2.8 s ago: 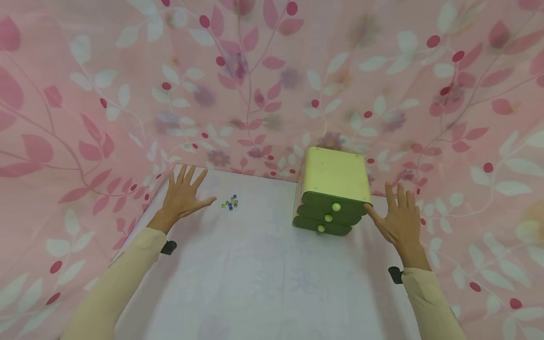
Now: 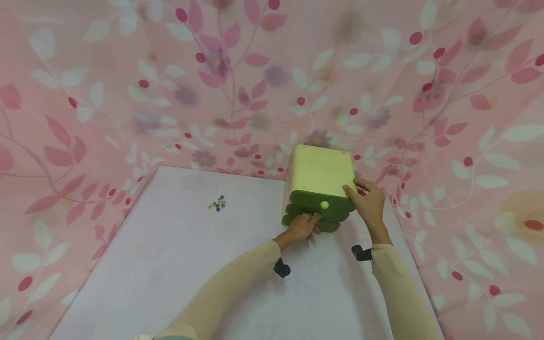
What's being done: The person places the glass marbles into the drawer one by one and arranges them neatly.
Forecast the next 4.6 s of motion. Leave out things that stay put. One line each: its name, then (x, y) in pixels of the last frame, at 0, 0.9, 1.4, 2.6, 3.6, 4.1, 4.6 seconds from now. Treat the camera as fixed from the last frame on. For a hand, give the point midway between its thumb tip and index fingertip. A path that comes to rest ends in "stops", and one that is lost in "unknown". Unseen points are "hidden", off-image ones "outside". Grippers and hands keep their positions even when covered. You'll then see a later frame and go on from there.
left hand: (319, 221) (319, 223) (319, 223) (319, 239) (266, 253) (221, 215) (208, 207)

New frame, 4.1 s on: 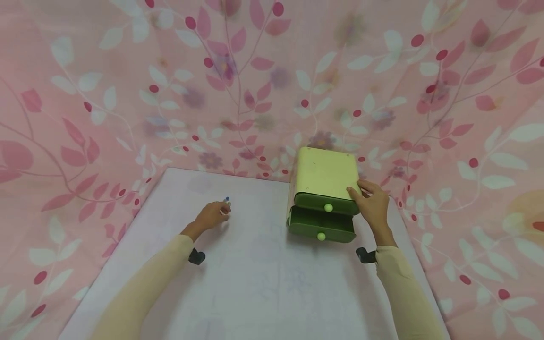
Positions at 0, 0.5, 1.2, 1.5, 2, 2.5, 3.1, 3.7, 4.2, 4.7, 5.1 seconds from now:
pale yellow-green glass marble: hidden hidden (216, 206) (217, 205) (228, 199) (254, 199) (290, 208) hidden hidden hidden hidden
left hand: (227, 216) (213, 207) (214, 209) (214, 208) (226, 200) (254, 199) (289, 209) (300, 217) (300, 222) (301, 227) (297, 229)

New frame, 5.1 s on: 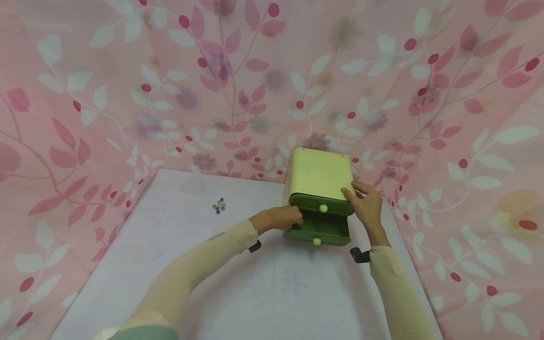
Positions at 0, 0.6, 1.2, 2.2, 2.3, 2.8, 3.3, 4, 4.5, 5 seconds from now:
left hand: (293, 230) (291, 228) (291, 228) (272, 217) (264, 217) (232, 217) (218, 214) (217, 214) (217, 214) (221, 209)

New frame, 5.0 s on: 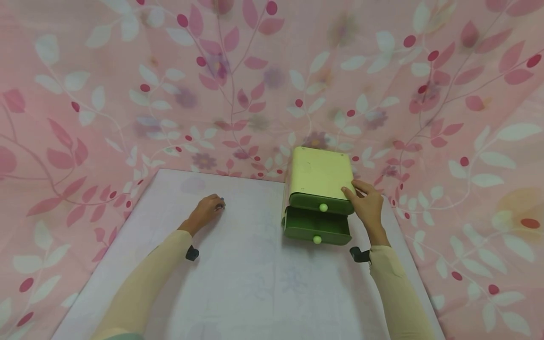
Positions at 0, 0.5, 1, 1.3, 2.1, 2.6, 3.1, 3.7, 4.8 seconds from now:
dark blue glass marble: (222, 206) (235, 204) (252, 204) (264, 205) (284, 210) (294, 214) hidden hidden hidden
left hand: (220, 209) (234, 205) (252, 205) (264, 207) (284, 212) (292, 217) (298, 224) (298, 230) (297, 231)

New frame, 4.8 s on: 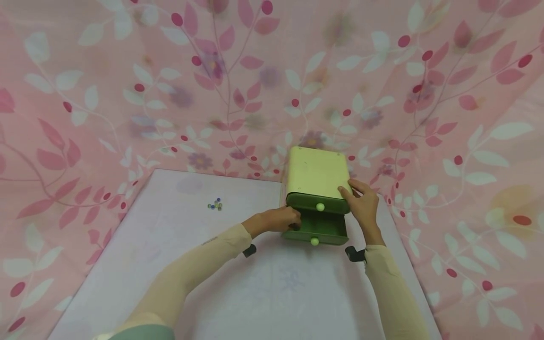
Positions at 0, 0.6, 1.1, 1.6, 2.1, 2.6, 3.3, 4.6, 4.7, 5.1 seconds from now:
left hand: (294, 231) (291, 231) (277, 226) (245, 219) (220, 211) (207, 205) (207, 206) (206, 203) (206, 203) (213, 202)

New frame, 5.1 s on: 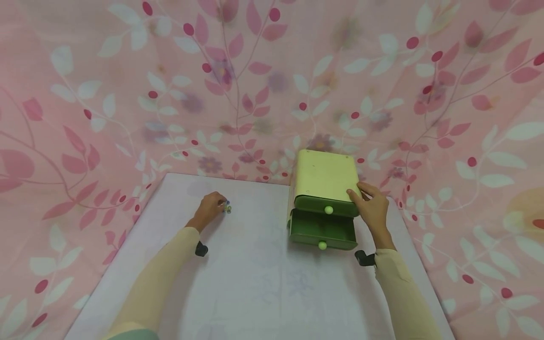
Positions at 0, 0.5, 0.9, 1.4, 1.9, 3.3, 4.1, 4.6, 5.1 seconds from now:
teal-green glass marble: (225, 203) (236, 201) (248, 202) (267, 206) (280, 209) hidden hidden hidden hidden
left hand: (223, 205) (235, 202) (247, 203) (266, 207) (278, 211) (301, 227) (304, 233) stops

